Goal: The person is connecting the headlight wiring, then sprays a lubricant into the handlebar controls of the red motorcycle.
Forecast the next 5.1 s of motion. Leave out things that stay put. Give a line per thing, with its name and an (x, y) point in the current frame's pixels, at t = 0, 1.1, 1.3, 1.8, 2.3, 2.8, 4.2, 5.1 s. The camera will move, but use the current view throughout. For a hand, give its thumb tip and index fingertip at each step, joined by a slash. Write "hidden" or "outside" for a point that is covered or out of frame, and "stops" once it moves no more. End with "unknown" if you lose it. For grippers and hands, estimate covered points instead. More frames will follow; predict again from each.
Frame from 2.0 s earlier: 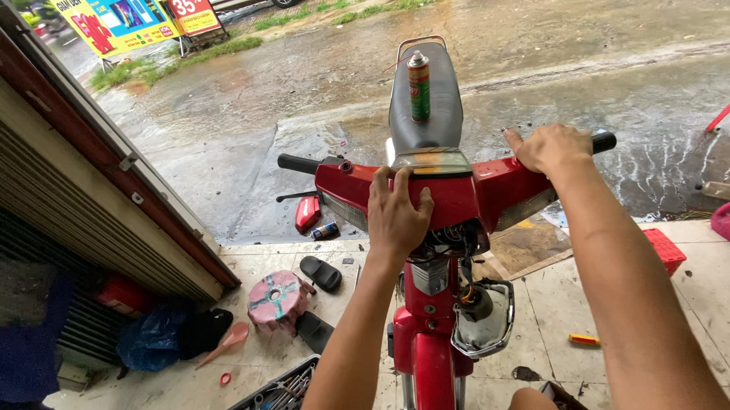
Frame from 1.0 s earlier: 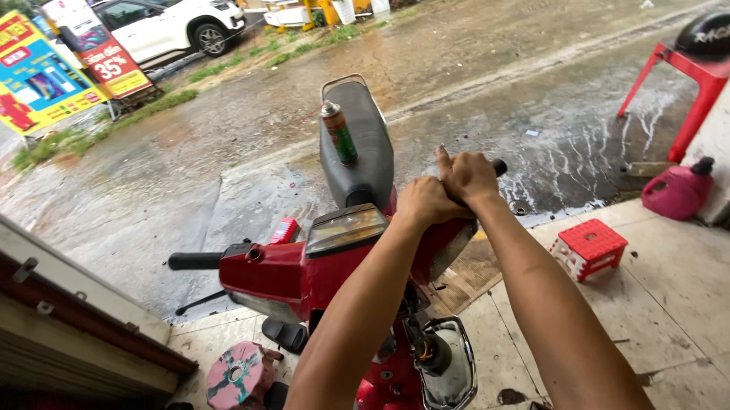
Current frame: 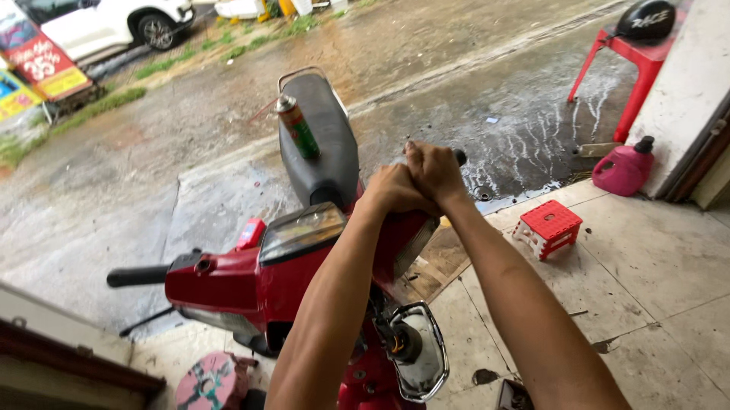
red motorcycle handlebar: (302, 268) (298, 270) (297, 271) (298, 273) (297, 273) (295, 274) (268, 282) (303, 270)
left hand: (446, 212)/(419, 198) (437, 195)/(407, 190) (437, 193)/(404, 188) (439, 194)/(404, 188) (437, 196)/(405, 189) (437, 196)/(407, 191) (416, 247)/(415, 209) (283, 330)/(278, 317)
right hand: (399, 139)/(405, 159) (412, 168)/(403, 183) (404, 170)/(401, 181) (407, 173)/(396, 168) (409, 167)/(399, 168) (413, 168)/(410, 177) (408, 197)/(415, 212) (419, 191)/(431, 201)

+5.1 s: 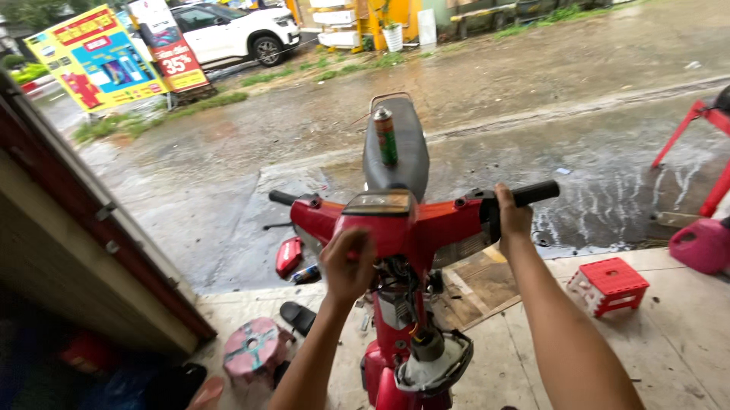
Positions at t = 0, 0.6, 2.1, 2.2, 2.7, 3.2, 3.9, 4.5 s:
left hand: (373, 248)/(373, 238) (368, 247)/(353, 227) stops
right hand: (489, 180)/(495, 197) (480, 190)/(496, 189) (470, 186)/(475, 190) (470, 186)/(475, 191) (468, 185)/(473, 188) (468, 184)/(473, 188) (467, 182)/(471, 189) (466, 182)/(469, 183)

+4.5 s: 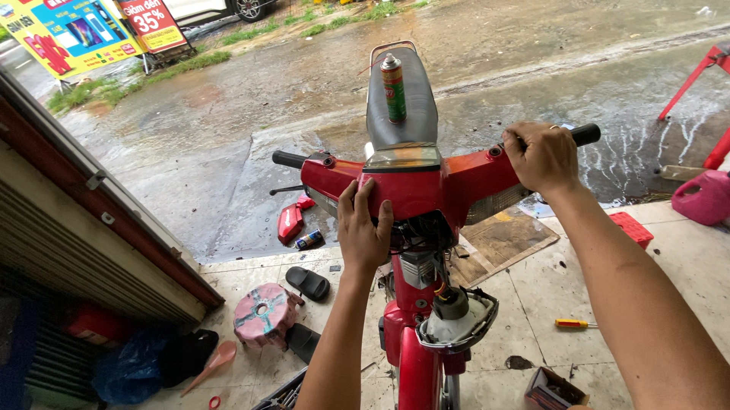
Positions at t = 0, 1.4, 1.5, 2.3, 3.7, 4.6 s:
left hand: (387, 209)/(372, 185) (401, 188)/(377, 171) (413, 181)/(388, 163) (457, 181)/(429, 158) stops
right hand: (500, 131)/(501, 132) (484, 142)/(502, 158) (484, 141)/(505, 160) (486, 135)/(503, 151) (495, 138)/(524, 133) (480, 139)/(508, 149)

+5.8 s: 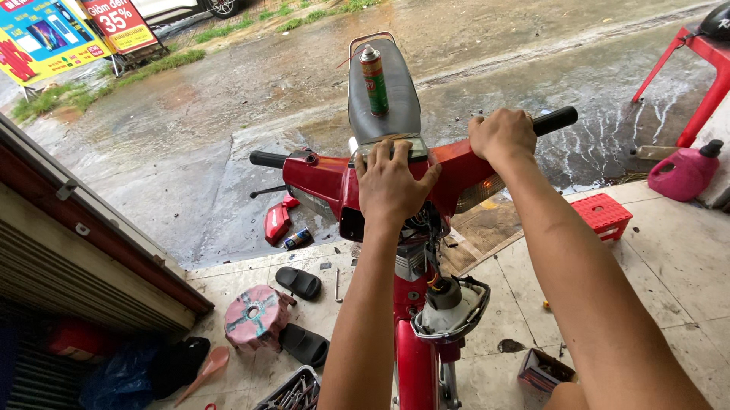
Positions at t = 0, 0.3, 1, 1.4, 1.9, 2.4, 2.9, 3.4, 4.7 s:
headlight wiring bundle: (419, 224) (419, 224) (414, 226) (409, 223) (402, 228) (401, 227) (401, 228) (404, 223) (407, 221)
left hand: (440, 169)/(411, 151) (429, 170)/(410, 148) (410, 246)/(408, 234) (395, 237)/(390, 229) (410, 241)/(394, 213) (401, 232)/(395, 221) (403, 243)/(389, 226) (375, 242)/(368, 219) (374, 246)/(376, 242)
right hand: (477, 126)/(494, 136) (477, 128)/(497, 137) (481, 118)/(492, 129) (421, 265)/(416, 257) (415, 275)/(416, 238) (400, 275)/(416, 234) (418, 283)/(412, 246) (429, 324)/(428, 290) (425, 304)/(422, 293)

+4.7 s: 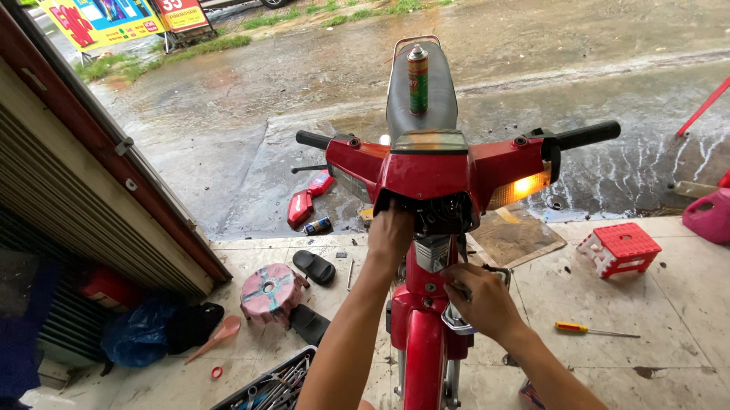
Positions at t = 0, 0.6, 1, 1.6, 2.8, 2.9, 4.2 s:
headlight wiring bundle: (436, 214) (436, 214) (444, 217) (437, 217) (441, 214) (440, 215) (459, 215)
left hand: (401, 233)/(403, 230) (399, 221)/(409, 216) (443, 241)/(437, 217) (421, 215)/(419, 222) (431, 211)/(422, 214) (431, 205)/(427, 201) (453, 219)/(452, 208)
right hand: (445, 291)/(443, 281) (457, 309)/(451, 298) (480, 269)/(479, 254) (469, 243)/(462, 231) (464, 234)/(458, 218) (459, 241)/(448, 214) (470, 212)/(472, 207)

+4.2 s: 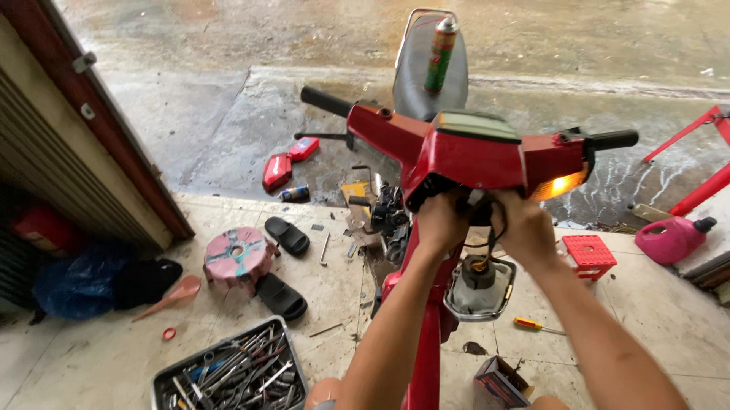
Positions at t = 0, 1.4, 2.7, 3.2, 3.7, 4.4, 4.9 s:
left hand: (473, 213)/(471, 201) (463, 193)/(460, 202) (473, 202)/(466, 203) (470, 203)/(464, 207) (470, 196)/(460, 201) (471, 196)/(470, 218) (474, 200)/(467, 207)
right hand: (492, 209)/(495, 203) (479, 215)/(480, 207) (480, 227)/(479, 202) (480, 237)/(482, 201) (486, 224)/(488, 204) (480, 216)/(481, 209) (502, 222)/(500, 215)

